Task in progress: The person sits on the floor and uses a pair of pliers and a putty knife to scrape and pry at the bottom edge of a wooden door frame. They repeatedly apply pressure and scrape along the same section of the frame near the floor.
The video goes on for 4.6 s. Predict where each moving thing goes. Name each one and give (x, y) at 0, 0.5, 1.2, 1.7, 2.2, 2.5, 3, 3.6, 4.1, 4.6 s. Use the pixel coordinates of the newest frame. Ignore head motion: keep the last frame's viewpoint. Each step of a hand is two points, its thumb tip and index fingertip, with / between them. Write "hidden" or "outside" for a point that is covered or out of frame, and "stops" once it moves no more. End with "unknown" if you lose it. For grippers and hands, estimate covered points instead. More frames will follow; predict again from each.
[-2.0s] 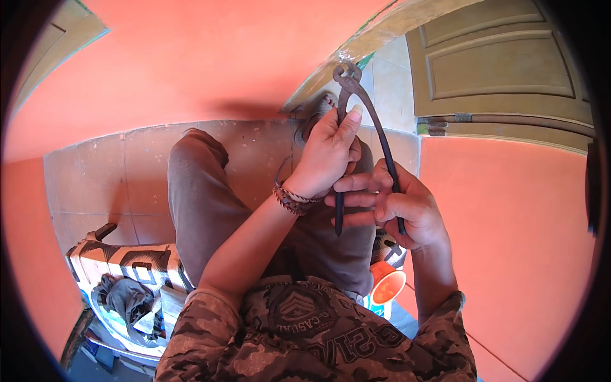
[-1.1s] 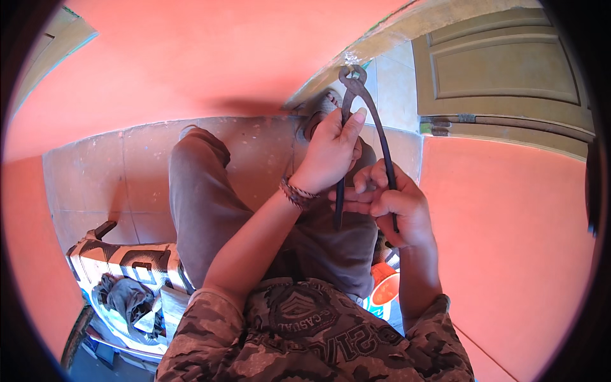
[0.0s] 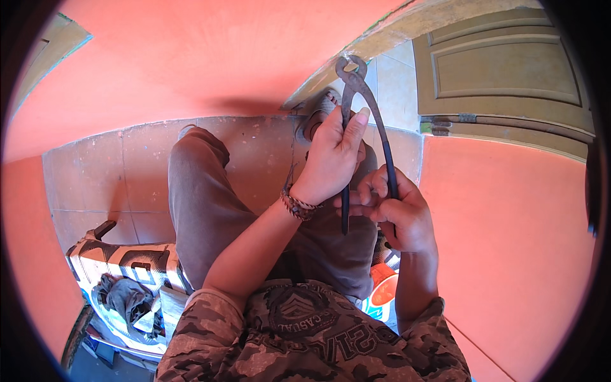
long-handled metal pincer pliers: (366, 97) (364, 97) (365, 98) (366, 99) (366, 99) (365, 98) (363, 97) (352, 97) (346, 103) (334, 99)
left hand: (364, 112)/(364, 122) (366, 113)/(367, 124) (367, 117)/(366, 126) (371, 125)/(366, 127) (387, 125)/(365, 129) (388, 126)/(362, 128) (396, 107)/(385, 119) (382, 115)/(371, 127) (373, 122)/(361, 129) (337, 122)/(325, 120)
right hand: (379, 210)/(381, 193) (379, 207)/(380, 190) (379, 208)/(385, 190) (378, 203)/(385, 192) (373, 195)/(367, 182) (361, 196)/(360, 201) (350, 200)/(365, 196) (328, 195)/(337, 210) (314, 177)/(318, 180) (288, 177)/(298, 164)

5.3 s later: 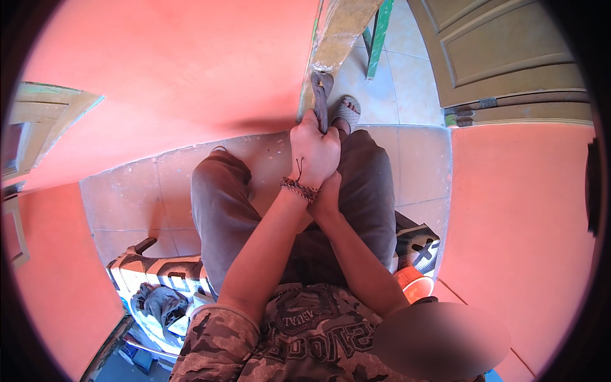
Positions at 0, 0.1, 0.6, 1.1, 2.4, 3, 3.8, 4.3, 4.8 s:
long-handled metal pincer pliers: (321, 107) (321, 106) (320, 105) (320, 106) (316, 139) (318, 209) (225, 293) (245, 229) (314, 231)
small rusty nail: hidden hidden hidden hidden (312, 112) (320, 162) (161, 313) (136, 280) hidden
left hand: (328, 127)/(323, 129) (328, 127)/(322, 129) (326, 127)/(323, 127) (321, 122)/(323, 120) (323, 153)/(322, 156) (284, 321)/(234, 261) (147, 314)/(161, 308) (136, 285)/(141, 280) (169, 296)/(174, 295)
right hand: (296, 174)/(305, 163) (296, 172)/(304, 161) (296, 169)/(304, 160) (293, 165)/(305, 153) (317, 167)/(311, 158) (281, 266)/(292, 262) (269, 337)/(262, 327) (287, 278)/(279, 266) (300, 225)/(295, 224)

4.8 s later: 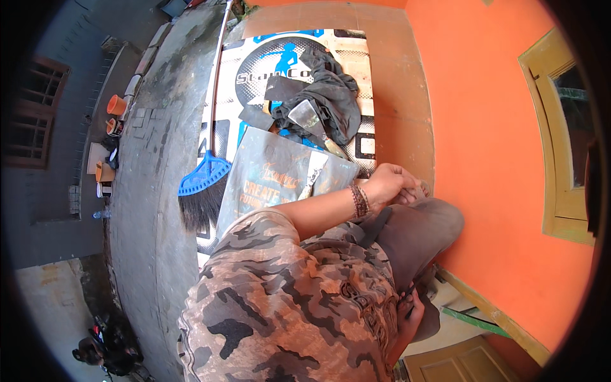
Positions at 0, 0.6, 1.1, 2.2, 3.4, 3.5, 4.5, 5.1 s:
long-handled metal pincer pliers: (409, 298) (406, 303) hidden (425, 284) (416, 278) (415, 276) (420, 284) (422, 286)
left hand: (417, 180)/(414, 185) (386, 173)/(383, 179) (371, 169)/(370, 168) (423, 324)/(425, 323) (454, 273)/(461, 268) (454, 287)/(465, 283) (465, 299)/(478, 303) (473, 302)/(481, 306)
right hand: (417, 290)/(412, 282) (418, 290)/(412, 282) (413, 289)/(410, 284) (415, 279)/(414, 271) (403, 281)/(398, 275) (401, 278)/(396, 272) (407, 287)/(402, 278) (410, 289)/(404, 283)

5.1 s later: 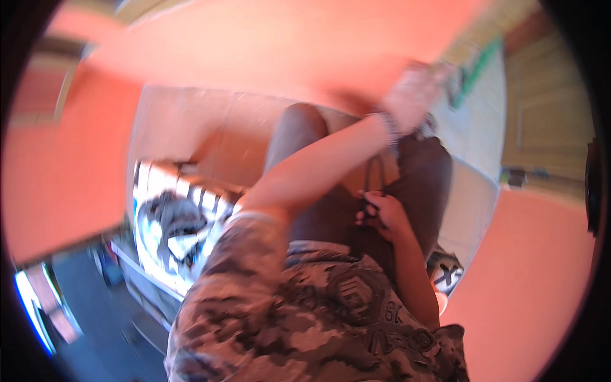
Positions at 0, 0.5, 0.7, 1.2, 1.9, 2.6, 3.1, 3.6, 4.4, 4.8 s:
long-handled metal pincer pliers: (374, 172) (282, 162) (220, 198) (214, 219) hidden hidden hidden hidden hidden hidden
wide dark-bladed putty knife: (182, 247) (182, 247) (182, 247) (171, 255) (303, 196) (481, 78) (472, 64) (478, 69) hidden hidden
left hand: (424, 97)/(435, 83) (219, 199)/(217, 206) (207, 228)/(210, 242) (190, 243)/(195, 252) (256, 152)/(252, 151) (490, 124)/(469, 105) (486, 91)/(481, 62) (491, 97)/(482, 63) (434, 79)/(447, 77) (438, 37)/(431, 39)
right hand: (369, 192)/(360, 196) (294, 189)/(303, 189) (233, 210)/(246, 207) (232, 233)/(234, 228) (324, 220)/(322, 208) (514, 96)/(510, 82) (504, 81)/(500, 67) (504, 85)/(501, 78) (475, 97)/(476, 91) (430, 197)/(438, 189)

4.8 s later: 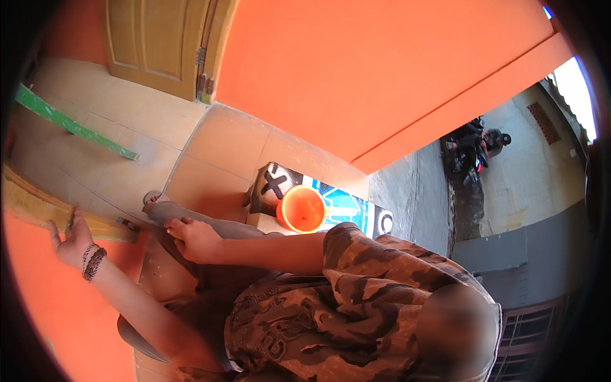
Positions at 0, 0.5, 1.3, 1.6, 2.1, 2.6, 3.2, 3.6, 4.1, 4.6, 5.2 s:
wide dark-bladed putty knife: hidden (148, 236) (133, 228) (131, 223) (129, 220) (132, 216) (142, 221) (135, 265) outside outside outside
left hand: (56, 219)/(61, 212) (88, 221)/(85, 220) (99, 202)/(80, 220) (97, 201)/(76, 223) (112, 238)/(76, 230) (107, 242)/(78, 226) unknown
right hand: (178, 240)/(172, 229) (175, 234)/(168, 220) (173, 226)/(168, 213) (173, 225)/(169, 211) (173, 227)/(168, 212) (175, 226)/(169, 211) (175, 227)/(169, 212) (162, 227)/(156, 217) outside outside outside

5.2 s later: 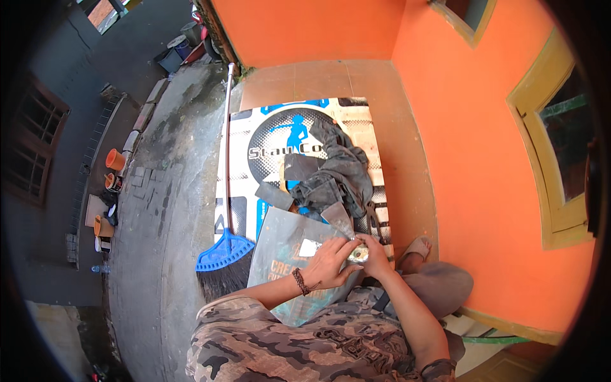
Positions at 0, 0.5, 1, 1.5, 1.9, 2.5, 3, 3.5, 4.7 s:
long-handled metal pincer pliers: (372, 222) (372, 222) (430, 221) (461, 359) (466, 369) (466, 361) stops
narrow shiny paint-stained putty knife: (329, 251) (360, 247) (413, 243) (520, 349) hidden hidden hidden hidden hidden
left hand: (350, 264)/(361, 245) (383, 257)/(388, 244) (425, 246)/(416, 245) (515, 351)/(522, 344) unknown
right hand: (352, 254)/(358, 237) (365, 250)/(370, 243) (414, 236)/(415, 236) (438, 350)/(439, 352) (445, 357)/(443, 360) (446, 353)/(444, 355) stops

